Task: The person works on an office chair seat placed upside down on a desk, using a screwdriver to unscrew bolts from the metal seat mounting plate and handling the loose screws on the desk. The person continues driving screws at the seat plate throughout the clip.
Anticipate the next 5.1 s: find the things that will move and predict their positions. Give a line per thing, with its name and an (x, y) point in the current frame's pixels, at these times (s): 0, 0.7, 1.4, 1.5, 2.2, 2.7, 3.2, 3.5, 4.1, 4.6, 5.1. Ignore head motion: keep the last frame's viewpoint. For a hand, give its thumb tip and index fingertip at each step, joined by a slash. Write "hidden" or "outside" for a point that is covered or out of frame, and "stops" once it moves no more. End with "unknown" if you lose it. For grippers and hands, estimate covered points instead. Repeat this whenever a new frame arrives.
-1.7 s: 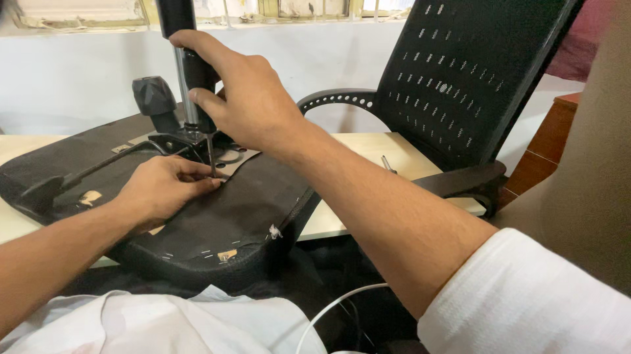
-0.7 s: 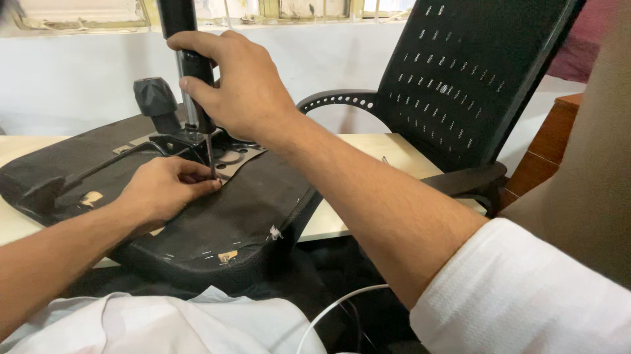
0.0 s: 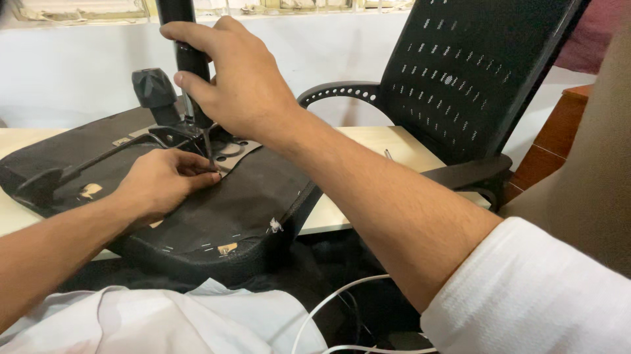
black-handled screwdriver: (199, 106) (195, 107) (196, 108) (194, 111) (199, 112) (201, 111) (199, 110) (207, 114) (226, 121) (211, 122) (210, 113)
right hand: (181, 76)/(167, 21) (180, 75)/(145, 17) (183, 66)/(153, 24) (179, 70)/(149, 25) (183, 89)/(165, 55) (178, 81)/(162, 36) (187, 92)/(169, 43) (203, 90)/(175, 39) (230, 105)/(212, 57) (202, 102)/(187, 56) (190, 87)/(180, 42)

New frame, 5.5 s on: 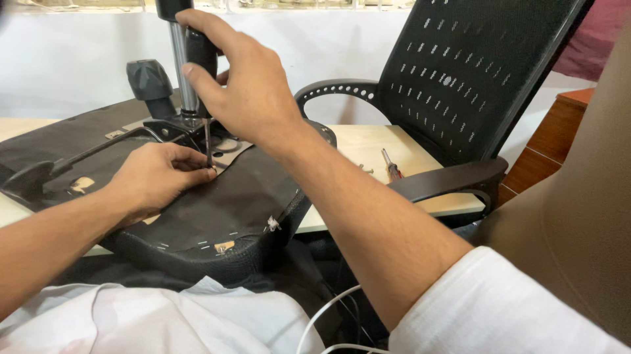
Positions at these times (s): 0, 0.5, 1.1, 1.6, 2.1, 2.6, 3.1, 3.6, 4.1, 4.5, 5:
black-handled screwdriver: (204, 98) (195, 90) (189, 93) (185, 91) (190, 90) (190, 91) (194, 89) (190, 92) (192, 91) (201, 90) (201, 94)
right hand: (188, 67)/(180, 7) (177, 70)/(168, 5) (170, 69)/(152, 5) (152, 59)/(145, 5) (170, 61)/(167, 11) (172, 61)/(166, 4) (165, 51)/(172, 9) (157, 61)/(161, 13) (160, 54)/(167, 12) (188, 45)/(180, 3) (185, 49)/(177, 7)

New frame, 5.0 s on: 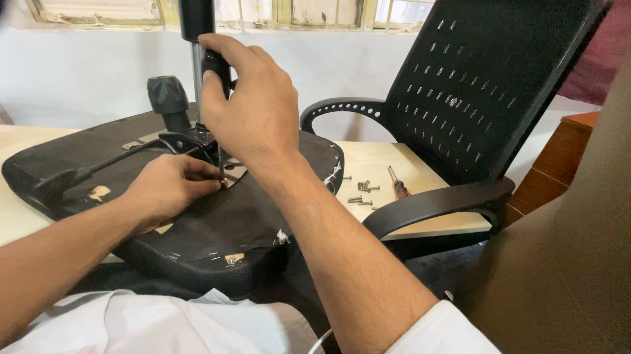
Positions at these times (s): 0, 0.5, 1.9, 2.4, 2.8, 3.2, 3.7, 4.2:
black-handled screwdriver: (219, 113) (219, 111) (207, 108) (211, 109) (214, 108) (217, 109) (220, 111) (214, 109)
right hand: (207, 72)/(202, 34) (213, 82)/(201, 28) (198, 90)/(190, 31) (187, 79)/(186, 33) (195, 77)/(193, 32) (204, 79)/(206, 39) (210, 76)/(214, 41) (191, 83)/(214, 35)

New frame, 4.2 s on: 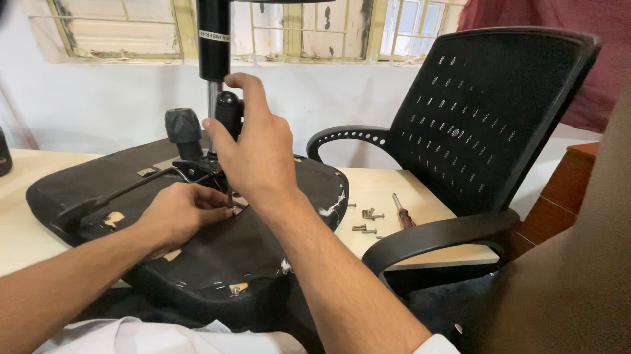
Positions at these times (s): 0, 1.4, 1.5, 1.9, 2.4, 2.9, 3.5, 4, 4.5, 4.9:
black-handled screwdriver: (229, 144) (213, 148) (216, 146) (226, 141) (223, 142) (215, 144) (214, 143) (223, 141) (226, 142) (228, 144)
right hand: (209, 120)/(232, 79) (189, 128)/(190, 88) (198, 129)/(196, 83) (213, 120)/(218, 82) (209, 108)/(213, 71) (195, 119)/(196, 82) (195, 130)/(193, 85) (211, 124)/(213, 78) (215, 120)/(217, 73) (214, 119)/(217, 75)

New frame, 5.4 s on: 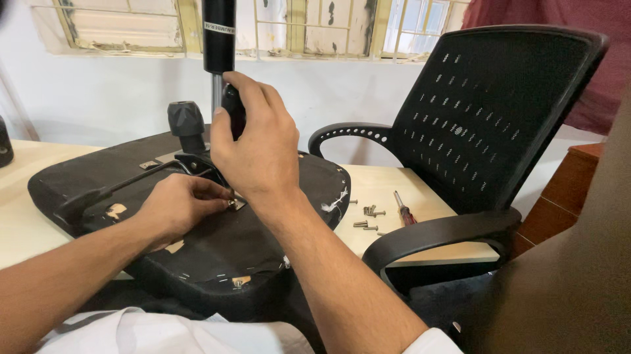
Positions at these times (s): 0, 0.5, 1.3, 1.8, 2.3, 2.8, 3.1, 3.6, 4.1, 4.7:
black-handled screwdriver: (235, 136) (230, 135) (221, 138) (219, 138) (226, 137) (234, 128) (249, 142) (264, 202) (250, 190) (281, 193)
metal screw: (234, 203) (234, 202) (237, 203) (238, 202) (241, 201) (239, 198) (235, 188) (225, 176) hidden hidden
left hand: (227, 203)/(226, 198) (227, 206)/(224, 200) (237, 208)/(227, 204) (240, 205)/(232, 201) (242, 206)/(236, 200) (241, 205)/(229, 203) (235, 194)/(227, 200) (225, 183)/(232, 186) (219, 167)/(219, 195) (217, 164)/(222, 190)
right hand: (218, 106)/(227, 67) (221, 116)/(226, 61) (208, 115)/(209, 59) (198, 125)/(202, 74) (204, 123)/(206, 73) (223, 105)/(237, 46) (237, 103)/(258, 57) (232, 175)/(239, 166) (224, 185)/(235, 179) (245, 168)/(254, 163)

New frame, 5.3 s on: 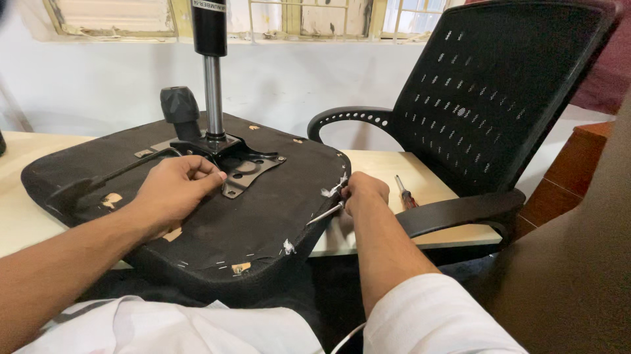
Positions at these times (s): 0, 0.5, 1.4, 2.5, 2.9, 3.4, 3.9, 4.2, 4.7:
black-handled screwdriver: (343, 204) (347, 230) (347, 232) (319, 148) (265, 184) (301, 194) (318, 192) (346, 194) (336, 211)
black office chair seat with gas lift: (189, 196) (189, 196) (189, 196) (189, 196) (189, 196) (185, 196) (184, 195) (183, 190) (178, 188)
left hand: (222, 178)/(219, 186) (221, 177)/(217, 185) (222, 178)/(217, 185) (211, 181)/(211, 182) (214, 181)/(214, 175) (263, 305)/(282, 234) (261, 285)/(267, 208) (246, 278)/(252, 203) (195, 274)/(216, 194)
right hand: (353, 179)/(352, 181) (348, 195)/(357, 199) (345, 197)/(357, 200) (322, 98)/(325, 109) (260, 142)/(262, 152) (292, 161)/(291, 164) (310, 153)/(311, 156) (352, 161)/(352, 160) (320, 173)/(324, 177)

